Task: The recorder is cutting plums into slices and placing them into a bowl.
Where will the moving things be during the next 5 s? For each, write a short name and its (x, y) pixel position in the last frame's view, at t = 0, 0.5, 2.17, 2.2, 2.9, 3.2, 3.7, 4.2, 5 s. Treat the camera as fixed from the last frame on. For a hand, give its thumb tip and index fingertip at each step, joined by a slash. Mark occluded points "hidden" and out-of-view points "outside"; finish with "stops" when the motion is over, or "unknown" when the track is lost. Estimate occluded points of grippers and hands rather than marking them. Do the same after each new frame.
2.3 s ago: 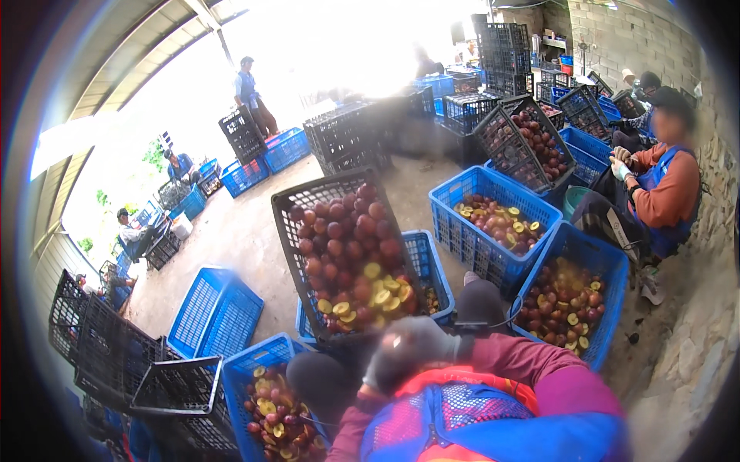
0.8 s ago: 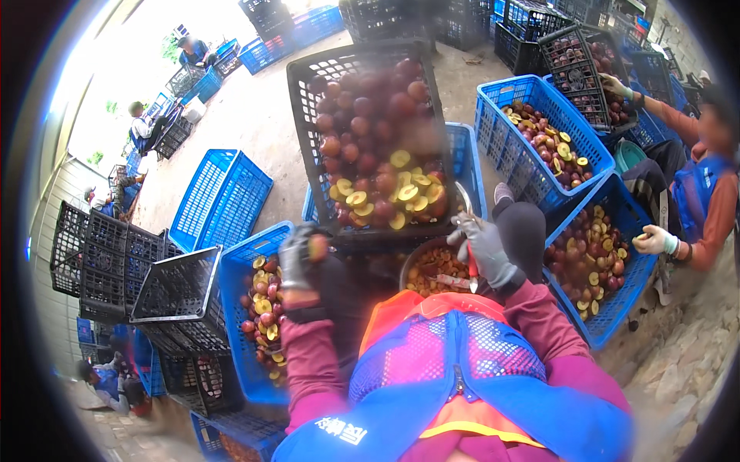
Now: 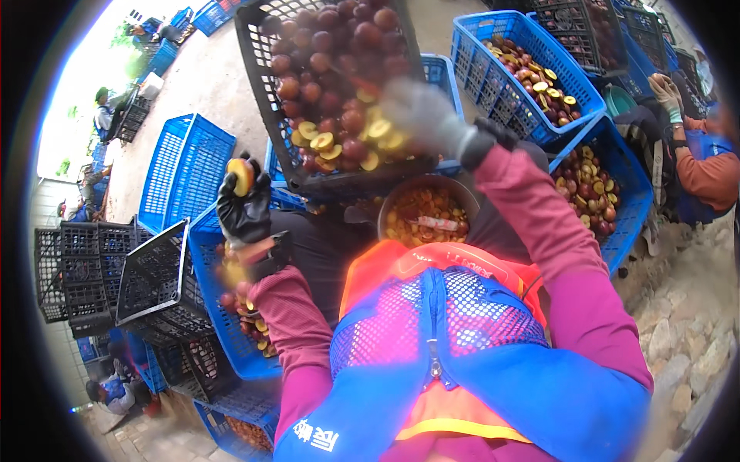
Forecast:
metal pitting tool: (434, 222) hidden (392, 203) (386, 205) (381, 206) (384, 203) (385, 210) (390, 223) (410, 213)
plum half: (240, 177) (338, 161) (354, 184) (352, 189) (348, 202) (361, 192) (364, 196) (375, 202) (366, 198)
left hand: (230, 180)/(242, 165) (314, 158)/(324, 143) (333, 175)/(352, 160) (330, 178)/(349, 164) (370, 205)/(363, 187) (371, 191)/(366, 169) (350, 179)/(368, 167) (377, 196)/(372, 180) (346, 183)/(369, 175)
right hand: (385, 112)/(392, 107) (417, 223)/(422, 220) (394, 215)/(394, 197) (386, 218)/(389, 202) (384, 215)/(392, 209) (386, 213)/(397, 209) (386, 219)/(398, 212) (388, 229)/(395, 226) (409, 227)/(415, 217)

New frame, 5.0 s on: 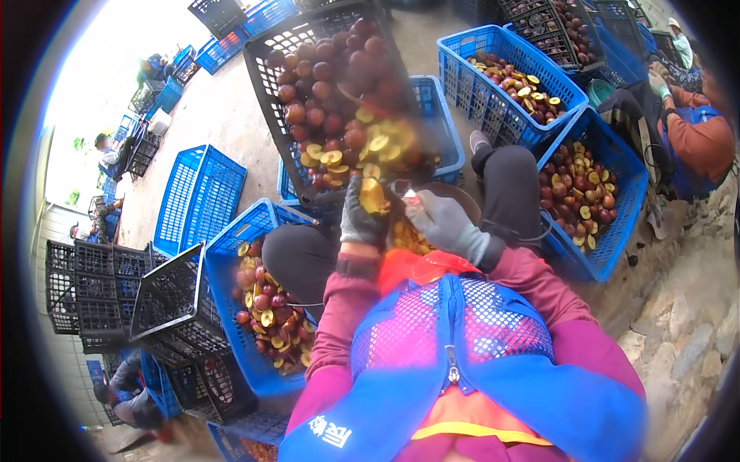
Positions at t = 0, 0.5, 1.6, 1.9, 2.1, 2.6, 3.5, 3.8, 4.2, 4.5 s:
metal pitting tool: (410, 198) (399, 212) (467, 163) (472, 177) (462, 177) (419, 204) (404, 229) (410, 225) (420, 213) (422, 208)
plum half: (372, 195) (383, 195) hidden hidden (421, 183) (400, 198) (393, 214) (396, 209) hidden hidden
left hand: (354, 183)/(374, 175) (366, 176)/(380, 170) (431, 210)/(428, 200) (429, 211)/(429, 197) (414, 180)/(429, 174) (409, 205)/(408, 186) (376, 192)/(396, 198) (376, 187)/(397, 196) (360, 165)/(360, 163) (383, 167)/(372, 160)
right hand: (411, 212)/(416, 205) (398, 221)/(403, 222) (460, 171)/(461, 173) (469, 186)/(469, 187) (458, 188)/(457, 184) (417, 219)/(429, 206) (403, 250)/(407, 249) (405, 246)/(408, 246) (415, 221)/(419, 221) (418, 217)/(422, 220)

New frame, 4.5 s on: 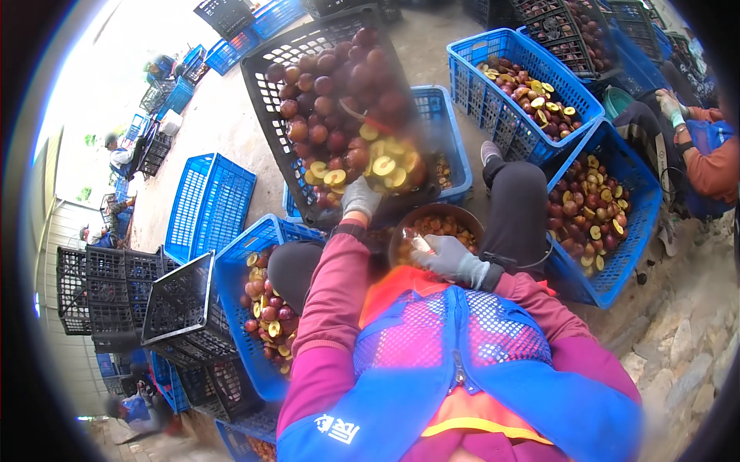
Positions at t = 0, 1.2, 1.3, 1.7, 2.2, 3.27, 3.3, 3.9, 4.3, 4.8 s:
metal pitting tool: (419, 243) (403, 234) (404, 231) (407, 240) (403, 253) (442, 207) (441, 207) (404, 236) (404, 258) (424, 240)
plum half: hidden hidden hidden hidden hidden (412, 193) (407, 194) (396, 224) (397, 236) hidden
left hand: (383, 191)/(373, 183) (401, 239)/(396, 217) (397, 238)/(395, 218) (381, 213)/(401, 217) (366, 208)/(387, 216) (414, 190)/(404, 180) (412, 190)/(407, 182) (382, 202)/(398, 206) (383, 197)/(410, 223) (364, 168)/(353, 142)
right hand: (414, 254)/(419, 253) (398, 244)/(412, 239) (398, 244)/(411, 239) (407, 250)/(407, 247) (405, 255)/(407, 280) (439, 220)/(439, 214) (440, 218)/(441, 210) (400, 243)/(415, 241) (401, 253)/(403, 273) (421, 249)/(435, 245)

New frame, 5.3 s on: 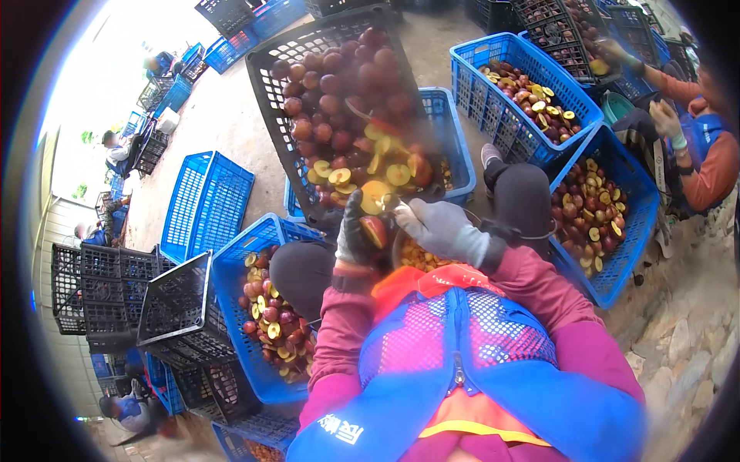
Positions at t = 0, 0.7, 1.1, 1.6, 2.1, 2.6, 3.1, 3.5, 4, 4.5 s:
metal pitting tool: (401, 209) (408, 231) (411, 243) (427, 240) (432, 246) (437, 225) (447, 199) (421, 217) (411, 228) (412, 254)
pair of plum halves: (375, 210) (397, 226) (404, 232) (302, 236) hidden hidden hidden hidden hidden hidden
plum half: hidden hidden hidden hidden hidden hidden (440, 179) (408, 197) (395, 221) (405, 238)
left hand: (356, 192)/(377, 186) (398, 221)/(402, 216) (415, 234)/(415, 220) (279, 221)/(296, 223) (395, 176)/(390, 164) (410, 187)/(406, 168) (437, 177)/(435, 179) (420, 213)/(420, 197) (403, 225)/(397, 202) (387, 211)/(411, 220)
right hand: (402, 218)/(412, 217) (408, 242)/(413, 250) (409, 257)/(411, 259) (423, 252)/(429, 254) (426, 251)/(438, 250) (432, 228)/(436, 233) (442, 202)/(441, 210) (418, 222)/(418, 224) (409, 237)/(424, 238) (407, 258)/(414, 274)

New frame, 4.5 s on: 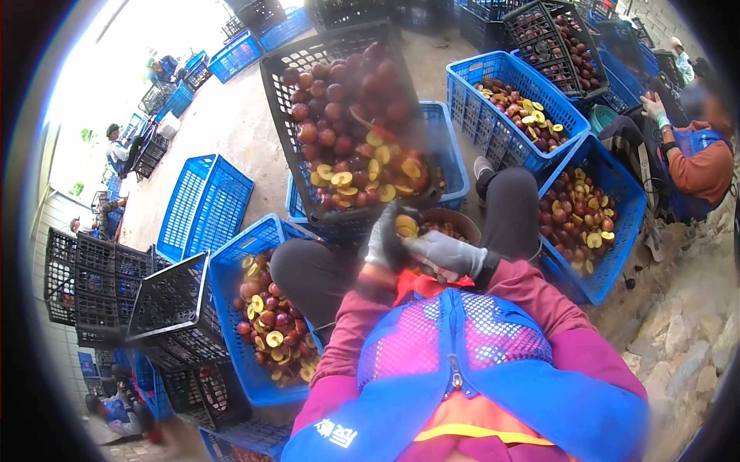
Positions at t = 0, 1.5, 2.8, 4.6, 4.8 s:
metal pitting tool: (412, 241) (420, 211) (448, 247) (437, 218) (418, 195)
pair of plum halves: hidden (406, 215) (424, 242) hidden hidden
plum half: hidden hidden hidden (327, 168) (358, 169)
left hand: (389, 201)/(410, 210) (419, 214)/(413, 193) (430, 214)/(438, 237) (355, 169)/(336, 166) (360, 159)/(361, 155)
right hand: (407, 245)/(413, 261) (415, 220)/(425, 224) (443, 235)/(446, 260) (430, 230)/(429, 231) (417, 202)/(416, 201)

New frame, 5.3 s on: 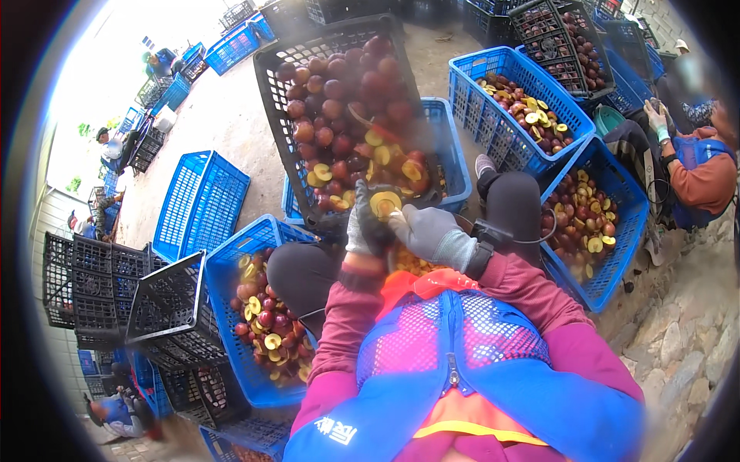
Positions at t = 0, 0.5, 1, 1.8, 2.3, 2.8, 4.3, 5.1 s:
metal pitting tool: (395, 215) (425, 247) (437, 230) (424, 222) (429, 239) (427, 247) (407, 223) hidden
plum half: hidden hidden hidden (415, 212) (424, 225) (339, 228) hidden hidden
plum half: hidden hidden hidden hidden hidden hidden (396, 216) (410, 230)
left hand: (371, 190)/(395, 195) (378, 187)/(378, 184) (385, 176)/(382, 173) (411, 208)/(420, 205) (418, 213)/(420, 216) (323, 219)/(343, 220) (394, 210)/(412, 208) (388, 200)/(412, 207)
right hand: (393, 223)/(406, 222) (419, 262)/(426, 264) (434, 236)/(436, 238) (421, 230)/(429, 233) (422, 242)/(425, 253) (426, 257)/(429, 270) (407, 230)/(417, 228) (412, 246)/(422, 270)

